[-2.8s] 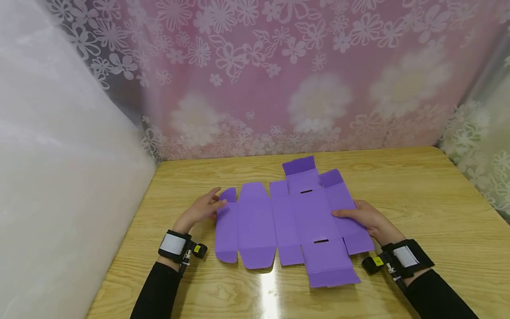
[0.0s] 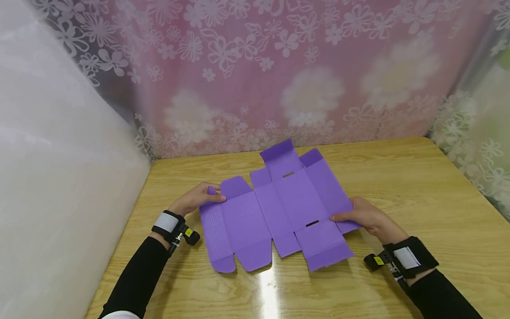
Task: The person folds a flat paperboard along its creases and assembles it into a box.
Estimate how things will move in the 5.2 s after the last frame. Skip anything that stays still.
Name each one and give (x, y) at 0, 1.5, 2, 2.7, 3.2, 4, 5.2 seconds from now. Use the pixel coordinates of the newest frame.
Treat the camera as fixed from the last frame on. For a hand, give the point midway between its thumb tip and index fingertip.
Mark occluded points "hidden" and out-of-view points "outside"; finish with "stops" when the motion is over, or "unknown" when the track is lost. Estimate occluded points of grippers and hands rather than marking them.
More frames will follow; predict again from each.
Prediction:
purple paperboard box blank: (277, 211) (273, 216) (269, 215) (262, 217) (258, 210) (254, 195) (261, 189)
left hand: (232, 197) (245, 191) (248, 189) (241, 198) (239, 195) (233, 184) (237, 184)
right hand: (333, 212) (330, 212) (325, 211) (318, 211) (320, 203) (324, 192) (325, 182)

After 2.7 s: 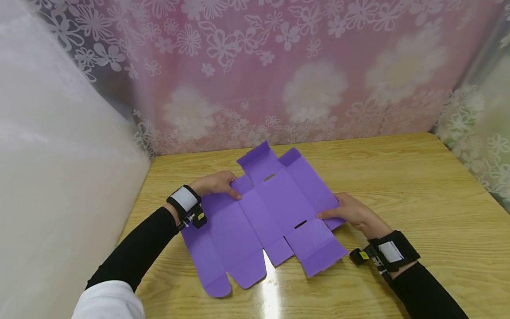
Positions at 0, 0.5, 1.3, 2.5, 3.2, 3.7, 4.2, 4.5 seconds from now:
purple paperboard box blank: (263, 215) (259, 208) (255, 193) (262, 186) (266, 186) (271, 187) (277, 188) (279, 187)
left hand: (241, 196) (239, 192) (233, 181) (237, 182) (241, 182) (246, 182) (253, 187) (255, 187)
right hand: (320, 209) (322, 201) (326, 190) (327, 179) (325, 174) (317, 177) (312, 178) (312, 176)

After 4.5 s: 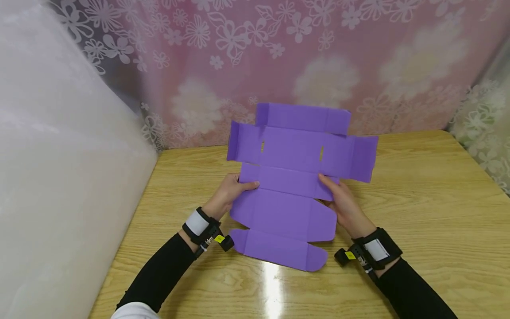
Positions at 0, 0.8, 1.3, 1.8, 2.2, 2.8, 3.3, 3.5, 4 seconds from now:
purple paperboard box blank: (287, 183) (287, 192) (289, 196) (289, 199) (288, 202) (287, 203) (287, 206) stops
left hand: (262, 183) (261, 186) (243, 172) (244, 161) (241, 153) (243, 148) (246, 144) (250, 141) (258, 136)
right hand: (321, 173) (319, 178) (321, 182) (320, 184) (319, 186) (319, 187) (317, 190) stops

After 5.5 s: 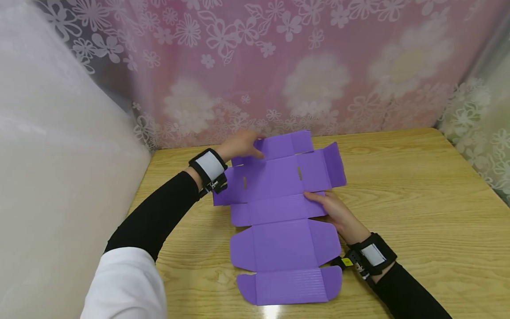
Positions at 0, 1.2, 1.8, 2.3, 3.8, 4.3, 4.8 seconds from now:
right hand: (307, 189) (306, 192) (311, 191) (317, 199) (284, 230) stops

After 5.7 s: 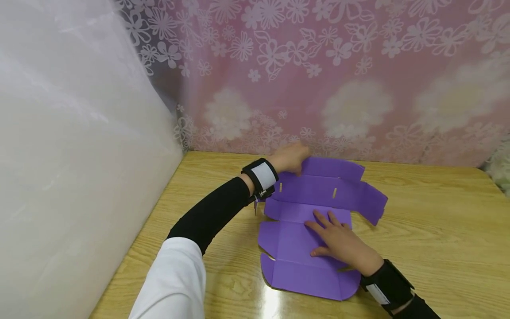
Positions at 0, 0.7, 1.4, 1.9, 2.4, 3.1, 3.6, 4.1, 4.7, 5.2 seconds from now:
left hand: (306, 169) (308, 173) (303, 174) (304, 176) (304, 177) (302, 175) (303, 176) (303, 177) (301, 181) (304, 187)

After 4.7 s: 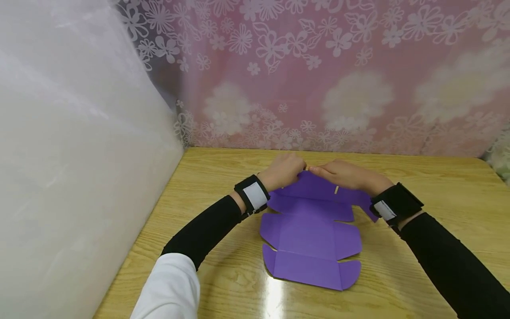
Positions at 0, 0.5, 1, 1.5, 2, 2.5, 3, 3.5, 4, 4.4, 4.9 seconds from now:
left hand: (302, 174) (305, 181) (311, 179) (307, 176) (306, 179) (305, 179) (306, 181) (305, 184) (305, 185) (288, 181) (287, 181)
right hand: (313, 170) (313, 172) (313, 173) (311, 175) (311, 177) (311, 179) (308, 181) (296, 186) stops

